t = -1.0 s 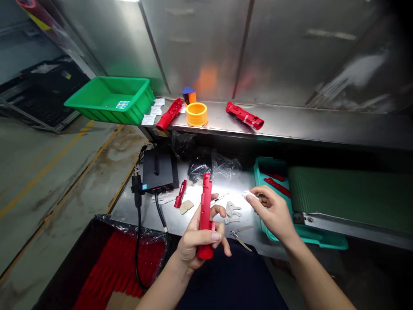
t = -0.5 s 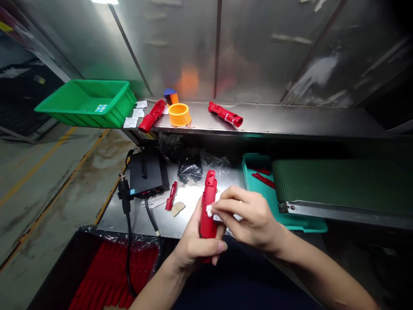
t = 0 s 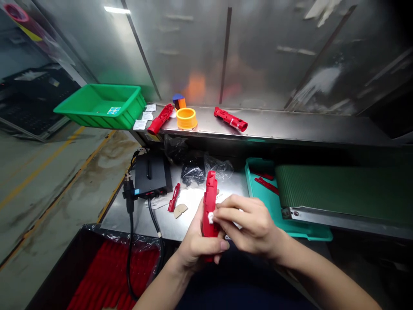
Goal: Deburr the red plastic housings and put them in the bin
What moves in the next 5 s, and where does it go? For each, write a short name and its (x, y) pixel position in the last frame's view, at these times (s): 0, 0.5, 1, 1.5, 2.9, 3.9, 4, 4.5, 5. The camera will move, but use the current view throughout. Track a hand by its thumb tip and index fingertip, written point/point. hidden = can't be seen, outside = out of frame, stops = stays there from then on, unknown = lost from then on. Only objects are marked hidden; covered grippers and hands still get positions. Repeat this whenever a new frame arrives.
red plastic housing: (210, 215) (210, 217) (210, 215) (215, 215) (179, 217) (198, 234) (202, 234) (217, 235) (226, 235)
small white wipe: (211, 217) (211, 232) (215, 205) (220, 203) hidden hidden hidden (233, 199) (241, 211)
left hand: (231, 248)/(219, 193) (230, 250)/(219, 196) (232, 242)/(221, 201) (239, 241)/(224, 201) (182, 246)/(196, 215) (212, 222)/(209, 231) (216, 222)/(212, 232) (232, 219)/(226, 229) (244, 232)/(237, 227)
right hand: (220, 215)/(214, 220) (219, 225)/(214, 233) (224, 210)/(219, 214) (229, 204)/(225, 207) (191, 197)/(195, 180) (231, 200)/(234, 196) (232, 201)/(235, 197) (231, 199)/(233, 198) (249, 220)/(239, 216)

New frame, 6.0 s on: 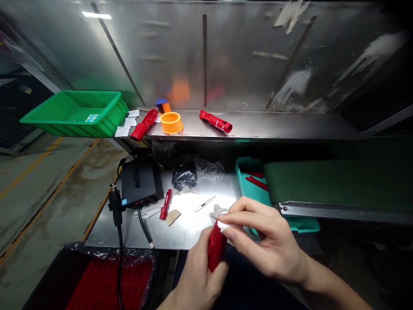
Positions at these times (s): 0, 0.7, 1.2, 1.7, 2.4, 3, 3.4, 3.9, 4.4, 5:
red plastic housing: (216, 245) (215, 254) (222, 272) (223, 275) (222, 267) (202, 265) (193, 258) (176, 244) (169, 227) (160, 229)
small white wipe: (223, 226) (225, 254) (226, 259) (225, 262) (222, 251) (208, 229) (187, 245) (166, 231) (171, 205) hidden
left hand: (222, 253)/(226, 230) (218, 263)/(217, 240) (224, 275)/(225, 246) (225, 271)/(227, 246) (222, 269)/(225, 248) (203, 262)/(205, 240) (194, 255)/(198, 235) (179, 234)/(184, 221) (172, 221)/(176, 208) (166, 218)/(174, 211)
right hand: (228, 231)/(217, 225) (235, 256)/(221, 254) (242, 258)/(223, 256) (236, 258)/(221, 263) (228, 245)/(223, 258) (210, 228)/(204, 236) (192, 241)/(184, 254) (175, 230)/(161, 233) (175, 209)/(167, 205) (214, 204)/(216, 201)

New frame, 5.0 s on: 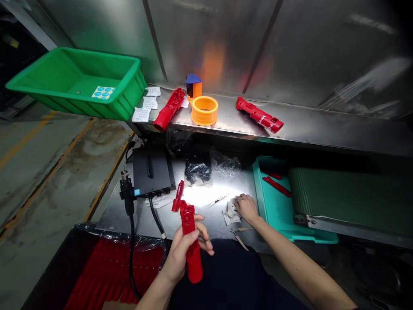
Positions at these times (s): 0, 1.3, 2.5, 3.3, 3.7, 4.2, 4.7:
red plastic housing: (191, 242) (312, 291) (299, 272) outside outside outside outside
slim utility knife: (217, 201) outside outside outside outside outside outside
left hand: (197, 229)/(204, 219) outside/(312, 238) (297, 244)/(302, 236) outside/(347, 283) outside/(349, 286) outside/(345, 283) outside/(346, 285)
right hand: (231, 203)/(233, 199) outside/(409, 304) outside/(403, 309) outside outside outside outside

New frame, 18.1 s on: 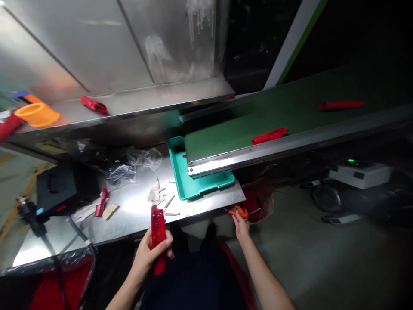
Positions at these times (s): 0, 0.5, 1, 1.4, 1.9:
red plastic housing: (158, 239) (80, 249) outside outside outside
left hand: (172, 236)/(167, 232) (86, 247)/(104, 227) outside/(15, 216) outside outside

